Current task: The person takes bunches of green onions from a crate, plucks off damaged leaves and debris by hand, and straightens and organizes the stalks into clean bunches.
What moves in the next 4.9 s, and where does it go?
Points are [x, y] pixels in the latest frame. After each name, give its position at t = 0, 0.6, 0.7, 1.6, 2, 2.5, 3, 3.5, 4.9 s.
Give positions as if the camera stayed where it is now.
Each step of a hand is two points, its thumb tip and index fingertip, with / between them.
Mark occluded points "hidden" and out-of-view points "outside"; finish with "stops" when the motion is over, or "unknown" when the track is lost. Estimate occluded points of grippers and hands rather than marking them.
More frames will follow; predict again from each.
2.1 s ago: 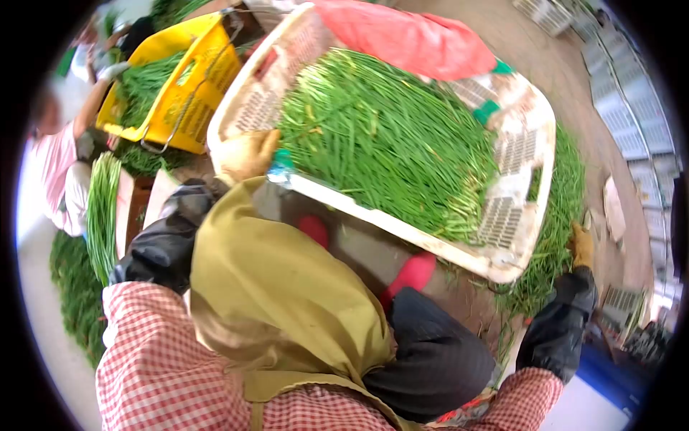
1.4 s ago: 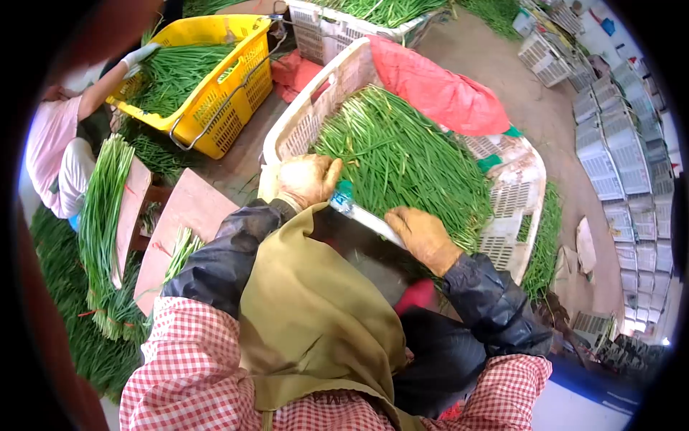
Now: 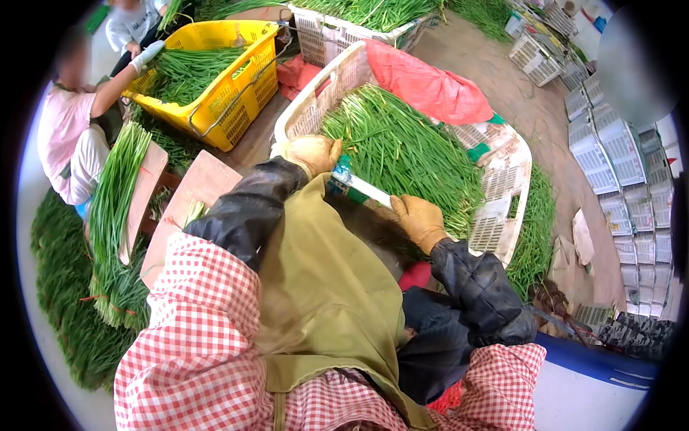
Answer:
white plastic crate: [407, 157] [395, 140] [396, 136] [388, 138] [431, 160] stops
bunch of green onions: hidden hidden hidden [402, 130] [412, 128] [398, 130] [405, 125] [538, 141] [475, 306]
left hand: [342, 144]/[330, 151] [347, 152]/[331, 159] [347, 152]/[331, 159] [345, 152]/[333, 156] [379, 100]/[379, 105] [379, 77]/[389, 79] [402, 75]/[411, 84] [544, 28]/[572, 68] [478, 292]/[483, 291]
right hand: [392, 199]/[404, 210] [395, 126]/[413, 116] [399, 121]/[418, 110] [419, 131]/[421, 120] [426, 142]/[424, 131] [416, 145]/[423, 132] [395, 117]/[422, 82] [539, 84]/[552, 73] [537, 269]/[514, 263]

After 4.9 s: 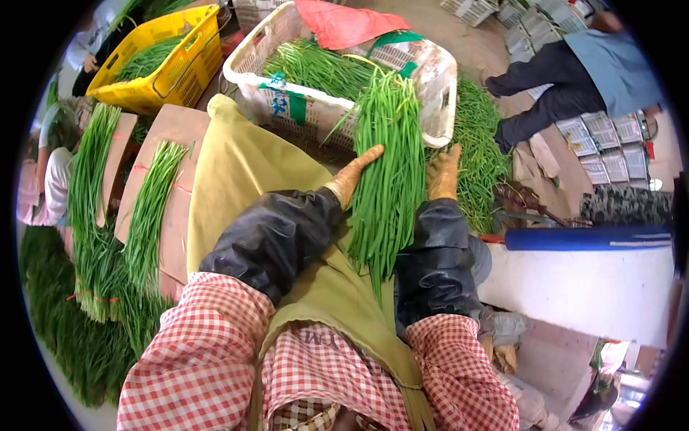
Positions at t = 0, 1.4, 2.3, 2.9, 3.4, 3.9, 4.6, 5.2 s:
bunch of green onions: [388, 167] [371, 158] [388, 161] [420, 244] [540, 169] [385, 148] [371, 136] [351, 139]
left hand: [381, 146]/[395, 156] [366, 160]/[386, 173] [401, 257]/[391, 229] [270, 103]/[264, 80] [406, 151]/[419, 143] [390, 154]/[406, 177] [361, 174]/[364, 184] [278, 97]/[286, 85]
right hand: [457, 141]/[439, 150] [469, 151]/[447, 158] [382, 209]/[376, 207] [430, 248]/[431, 250] [567, 212]/[568, 212] [395, 167]/[392, 164] [409, 156]/[366, 154] [426, 173]/[410, 155]

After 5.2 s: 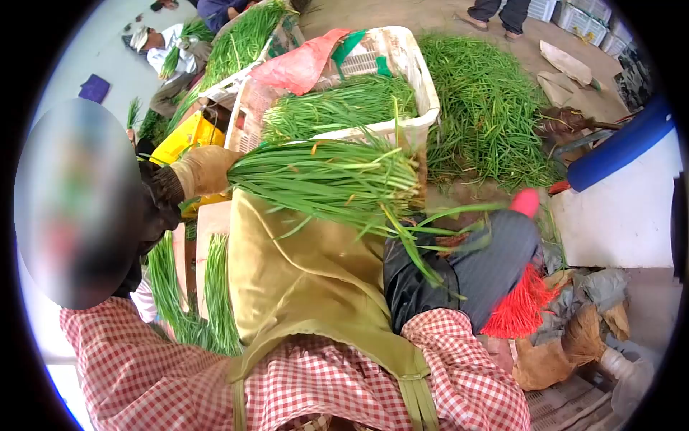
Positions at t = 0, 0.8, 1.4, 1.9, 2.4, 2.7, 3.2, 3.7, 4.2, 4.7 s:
bunch of green onions: [318, 176] [259, 208] [234, 206] [294, 67] [241, 210] [255, 229] [281, 204] [280, 197] [275, 228] [286, 222]
left hand: [232, 184]/[238, 169] [207, 251]/[206, 217] [182, 180]/[216, 151] [213, 40]/outside [187, 206]/[204, 169] [202, 258]/[211, 224] [242, 270]/[238, 239] [242, 268]/[256, 246] [216, 268]/[223, 236] [242, 276]/[234, 241]
right hand: [431, 159]/[405, 151] [374, 189]/[366, 193] [351, 178]/[357, 182] [426, 164]/[379, 153] [430, 174]/[415, 165] [324, 159]/[331, 145] [354, 177]/[342, 185] [374, 174]/[371, 173] [439, 177]/[430, 178] [365, 186]/[361, 194]

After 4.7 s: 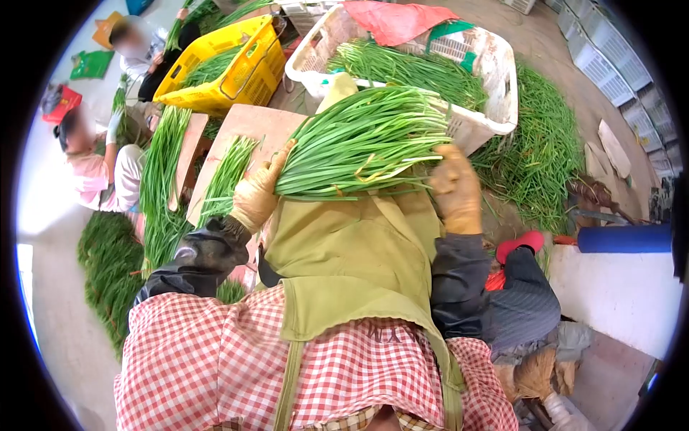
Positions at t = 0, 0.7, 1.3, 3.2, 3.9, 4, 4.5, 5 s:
bunch of green onions: [353, 149] [349, 149] [352, 144] [422, 127] [366, 159] [363, 156] [339, 159] [334, 156]
left hand: [276, 184]/[292, 144] [282, 194]/[290, 150] [282, 189]/[287, 150] [337, 146]/[317, 146] [288, 196]/[269, 210] [283, 195]/[265, 206] [260, 189]/[239, 203] [272, 195]/[261, 210]
right hand: [451, 152]/[445, 157] [397, 158]/[415, 161] [516, 169]/[512, 163] [462, 173]/[457, 157] [475, 192]/[462, 193] [436, 210]/[423, 211] [535, 170]/[525, 167] [398, 139]/[405, 138]

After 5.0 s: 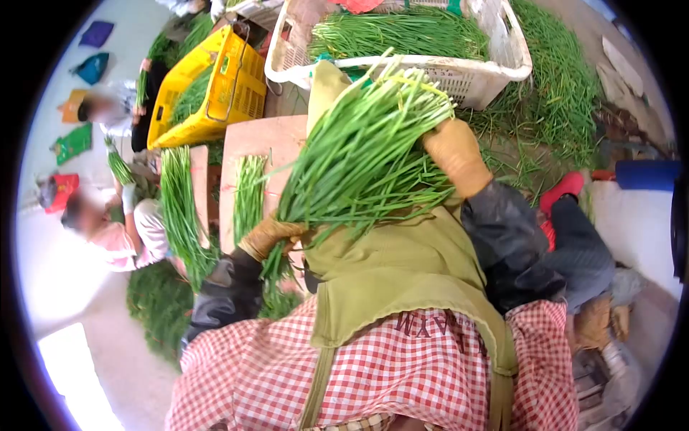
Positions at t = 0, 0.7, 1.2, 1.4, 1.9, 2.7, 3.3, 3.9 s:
bunch of green onions: [355, 159] [350, 172] [356, 162] [360, 168] [345, 136] [349, 148] [358, 133] [357, 133]
left hand: [303, 222]/[297, 242] [308, 236]/[309, 226] [314, 236]/[314, 227] [316, 236]/[313, 223] [277, 203]/[281, 189] [306, 221]/[307, 218] [297, 202]/[285, 220] [296, 201]/[290, 215]
right hand: [421, 123]/[427, 117] [421, 96]/[426, 95] [418, 118]/[442, 95] [416, 129]/[441, 106] [433, 87]/[441, 83] [403, 89]/[402, 95] [474, 82]/[469, 75] [442, 83]/[442, 78]

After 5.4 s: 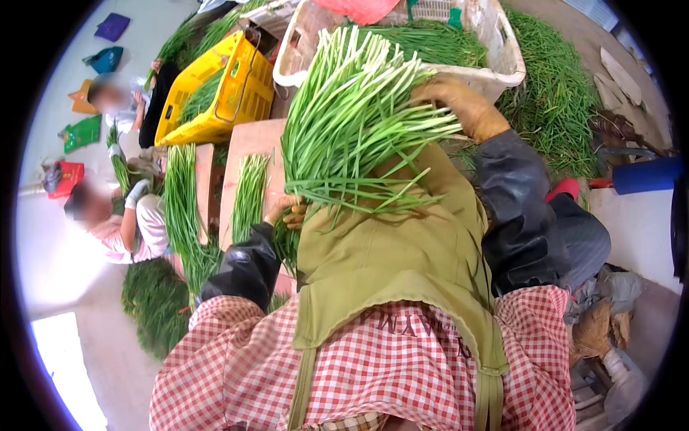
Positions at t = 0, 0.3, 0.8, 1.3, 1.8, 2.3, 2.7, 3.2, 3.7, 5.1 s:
bunch of green onions: [347, 129] [344, 130] [343, 128] [338, 131] [337, 132] [343, 133] [339, 135] [329, 112] [339, 126] [330, 129]
left hand: [298, 197]/[298, 201] [293, 199]/[294, 203] [292, 200]/[292, 206] [291, 201]/[292, 207] [295, 201]/[297, 215] [289, 201]/[290, 212] [288, 200]/[291, 210] [267, 187]/[264, 202] [289, 194]/[287, 206] [266, 194]/[283, 192]
right hand: [419, 92]/[413, 94] [510, 80]/[505, 87] [491, 120]/[483, 114] [436, 91]/[443, 78] [403, 110]/[410, 110] [544, 112]/[545, 111] [390, 83]/[397, 71] [398, 73]/[391, 67] [497, 103]/[503, 108] [455, 164]/[445, 163]

